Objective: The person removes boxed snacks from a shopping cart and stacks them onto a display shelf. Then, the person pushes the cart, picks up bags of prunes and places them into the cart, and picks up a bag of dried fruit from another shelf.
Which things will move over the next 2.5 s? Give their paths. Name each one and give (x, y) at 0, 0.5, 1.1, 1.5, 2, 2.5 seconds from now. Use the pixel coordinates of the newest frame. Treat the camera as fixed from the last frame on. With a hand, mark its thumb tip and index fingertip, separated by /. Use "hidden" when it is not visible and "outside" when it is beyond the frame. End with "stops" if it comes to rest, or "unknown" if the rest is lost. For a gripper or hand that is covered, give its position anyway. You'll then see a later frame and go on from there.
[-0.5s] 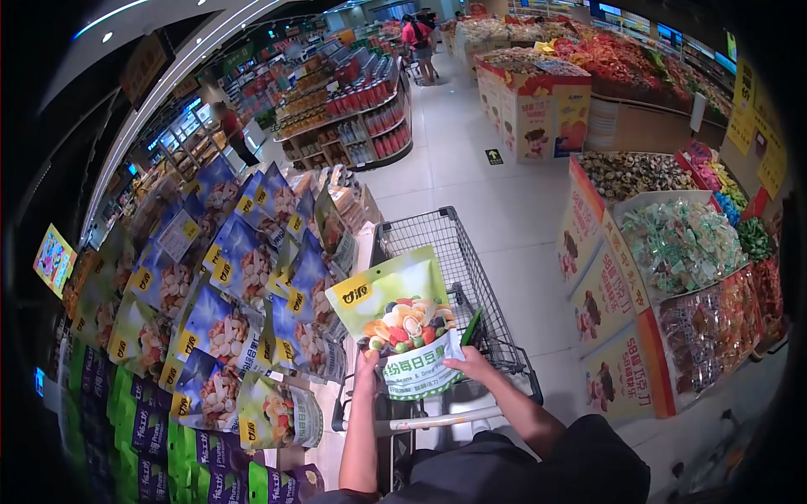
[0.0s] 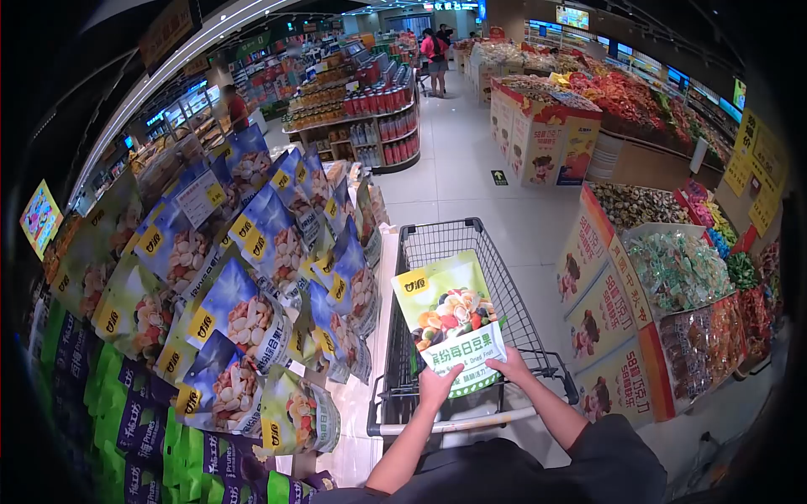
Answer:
green bag of beans and dried fruit: (450, 323) (462, 325) (465, 301) (449, 266) (442, 234) (447, 212)
black wire shopping cart: (464, 321) (464, 321) (464, 321) (455, 283) (448, 259) (448, 237)
left hand: (460, 367)/(451, 362) (465, 373)/(455, 370) (464, 344)/(455, 343) (453, 301)/(445, 301) (441, 263)/(435, 267) (445, 230)/(438, 238)
right hand: (486, 361)/(486, 351) (504, 356)/(502, 355) (504, 332)/(503, 333) (483, 299)/(481, 291) (471, 259)/(477, 254) (471, 234)/(474, 231)

